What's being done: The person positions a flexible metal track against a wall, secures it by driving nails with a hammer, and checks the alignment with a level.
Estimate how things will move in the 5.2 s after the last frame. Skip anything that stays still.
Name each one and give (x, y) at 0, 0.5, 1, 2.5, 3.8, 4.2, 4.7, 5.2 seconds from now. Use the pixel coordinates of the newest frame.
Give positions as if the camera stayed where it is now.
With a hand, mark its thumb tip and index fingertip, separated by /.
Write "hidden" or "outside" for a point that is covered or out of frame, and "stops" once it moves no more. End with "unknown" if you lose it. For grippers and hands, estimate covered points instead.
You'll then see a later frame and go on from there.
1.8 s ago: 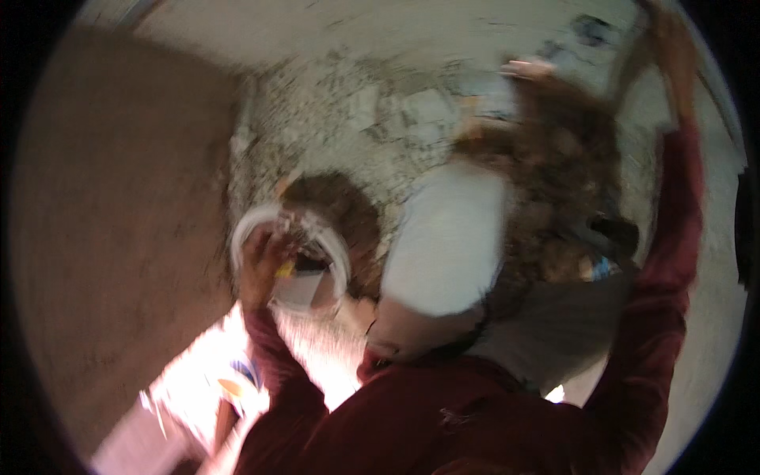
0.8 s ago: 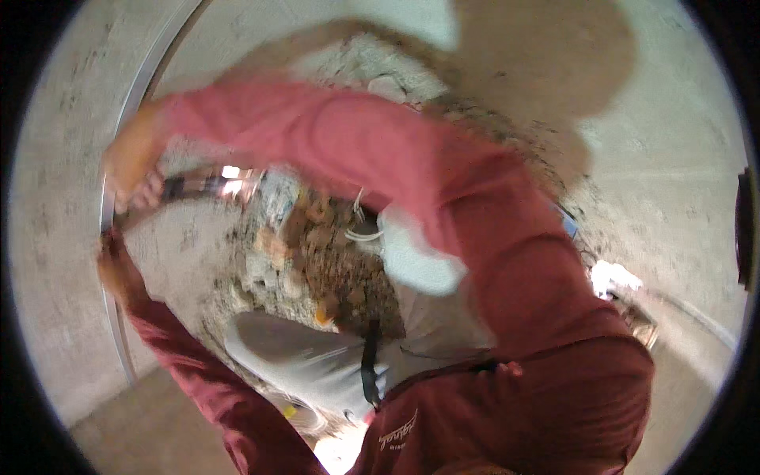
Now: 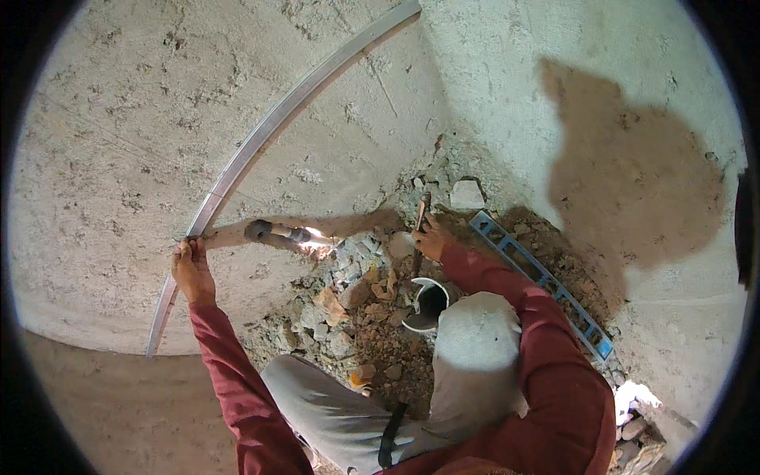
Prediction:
claw hammer: (420, 232) (422, 230) hidden (375, 109) (415, 67) (417, 70) (425, 76) (417, 102)
long metal track: (216, 196) (217, 197) (211, 214) (249, 157) stops
steel nail: hidden hidden hidden hidden (357, 66) (378, 59) (377, 49) (377, 50)
left hand: (182, 243)/(185, 242) (183, 244)/(185, 244) (179, 256)/(182, 256) (302, 140)/(306, 139) (350, 73)/(348, 76) (365, 58)/(375, 60) (364, 53)/(372, 56) (363, 49)/(370, 52)
right hand: (421, 249)/(420, 246) (416, 242)/(412, 239) (417, 264)/(414, 255) (372, 135)/(379, 143) (407, 91)/(418, 105) (410, 89)/(416, 105) (411, 99)/(413, 111) (401, 120)/(403, 127)

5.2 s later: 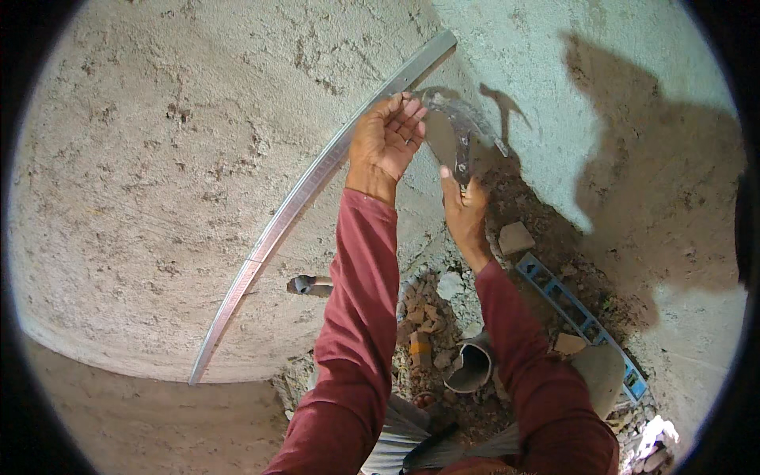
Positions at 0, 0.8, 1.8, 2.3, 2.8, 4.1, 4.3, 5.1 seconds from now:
claw hammer: (462, 160) (442, 157) (440, 131) (472, 140) (420, 77) (474, 139) (467, 161) (483, 150)
left hand: (396, 94)/(404, 96) (393, 96)/(399, 96) (300, 193)/(323, 183) (277, 215)/(295, 208) (275, 215)/(295, 210) (274, 216)/(301, 216) (273, 216)/(300, 216) (274, 219)/(295, 215)
right hand: (444, 173)/(447, 179) (441, 170)/(444, 170) (440, 156)/(456, 162) (441, 156)/(449, 157) (402, 98)/(410, 92) (452, 159)/(450, 165) (448, 177)/(447, 187) (460, 163)/(460, 169)

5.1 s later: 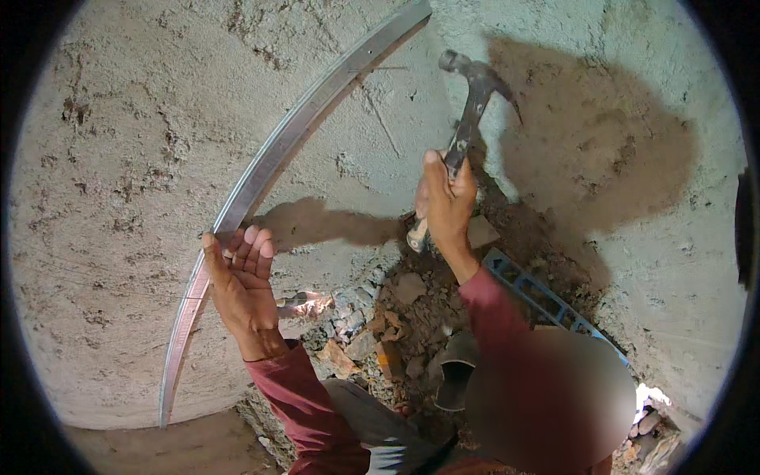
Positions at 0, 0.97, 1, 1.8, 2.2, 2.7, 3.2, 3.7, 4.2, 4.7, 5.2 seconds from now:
claw hammer: (461, 140) (446, 142) (445, 142) (464, 141) (468, 144) (471, 145) (475, 144) (449, 150) (463, 148) (473, 145) (468, 143)
right hand: (433, 155)/(431, 162) (440, 153)/(436, 167) (441, 153)/(437, 168) (457, 151)/(454, 165) (460, 154)/(457, 169) (464, 155)/(459, 168) (468, 155)/(463, 166) (439, 167)/(429, 176) (451, 160)/(443, 174) (458, 157)/(454, 175) (449, 159)/(444, 175)

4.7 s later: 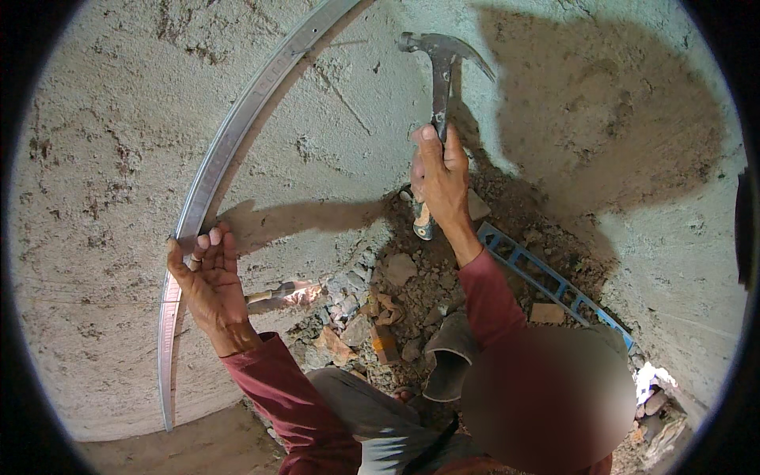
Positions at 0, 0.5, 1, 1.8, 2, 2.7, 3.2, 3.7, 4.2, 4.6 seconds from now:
claw hammer: (441, 115) (433, 112) (415, 107) (424, 121) (346, 146) (370, 120) (410, 122) (383, 116) (374, 114) (286, 88)
long metal track: (188, 229) (192, 228) (196, 230) (194, 235) (193, 236) (194, 234) (191, 239) (196, 234) (236, 207) (210, 265)
left hand: (171, 248)/(192, 240) (171, 245)/(192, 236) (175, 247)/(198, 236) (172, 251)/(202, 239) (172, 251)/(198, 240) (173, 248)/(202, 240) (172, 250)/(200, 242) (178, 247)/(196, 234) (196, 214)/(243, 217) (273, 214)/(274, 210)
right hand: (425, 130)/(423, 149) (412, 133)/(410, 150) (389, 129)/(387, 143) (386, 143)/(381, 151) (344, 177)/(352, 178) (360, 146)/(363, 151) (365, 153)/(368, 158) (355, 141)/(363, 146) (338, 140)/(351, 156) (269, 111)/(283, 125)

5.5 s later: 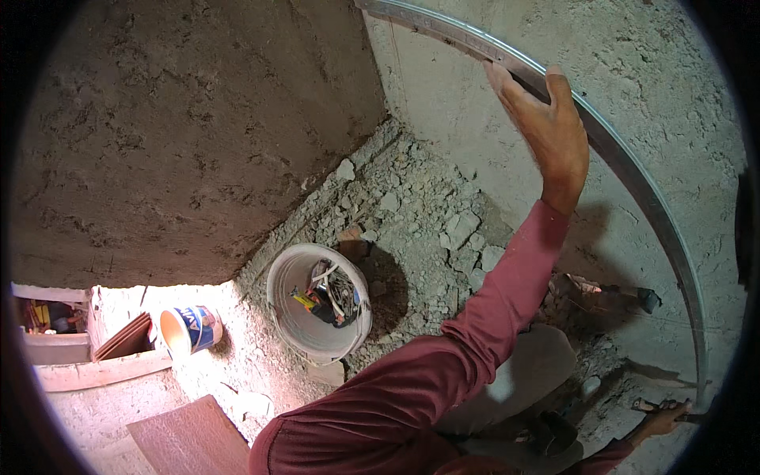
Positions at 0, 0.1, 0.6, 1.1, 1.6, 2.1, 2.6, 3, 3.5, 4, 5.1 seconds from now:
claw hammer: (679, 414) (677, 417) (680, 409) (682, 408) (666, 322) (627, 263) (634, 261) (646, 260) (649, 256) (667, 241) (671, 228)
long metal track: (623, 160) (623, 160) (624, 159) (627, 161) (620, 174) (589, 182) (591, 165) (602, 156) (614, 156) (636, 130) (638, 123)
yellow string: (395, 53) (395, 53) (395, 53) (395, 53) hidden hidden hidden hidden (137, 172) (135, 263) hidden
left hand: (551, 69)/(497, 65) (555, 70)/(497, 62) (558, 72)/(498, 61) (524, 71)/(492, 61) (398, 7)/(373, 6) outside outside outside (86, 161)/(81, 154) (183, 218)/(176, 199) (340, 313)/(338, 304)
right hand: (689, 401)/(682, 397) (687, 404)/(681, 401) (684, 396)/(675, 393) (689, 395)/(687, 386) (664, 321)/(682, 311) (653, 264)/(657, 242) (659, 267)/(668, 243) (665, 274)/(678, 238) (672, 276)/(684, 237) (680, 258)/(690, 224) (683, 250)/(690, 219)

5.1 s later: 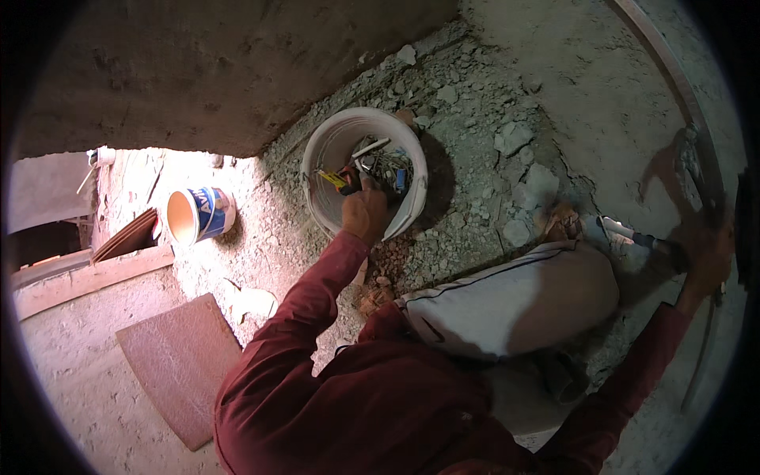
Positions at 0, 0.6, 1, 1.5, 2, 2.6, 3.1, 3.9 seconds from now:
long metal track: (689, 104) (691, 103) (690, 100) (691, 104) (671, 85) (674, 90) (679, 93) (681, 97)
left hand: (374, 199)/(373, 189) (377, 164)/(374, 160) (370, 177)/(373, 173) (369, 166)/(366, 166) (381, 156)/(385, 149) (376, 157)/(382, 148) (379, 161)/(383, 154) (371, 166)/(373, 156)
right hand: (713, 226)/(724, 198) (717, 238)/(728, 202) (717, 233)/(727, 210) (717, 231)/(727, 212) (717, 229)/(729, 200) (707, 241)/(724, 203) stops

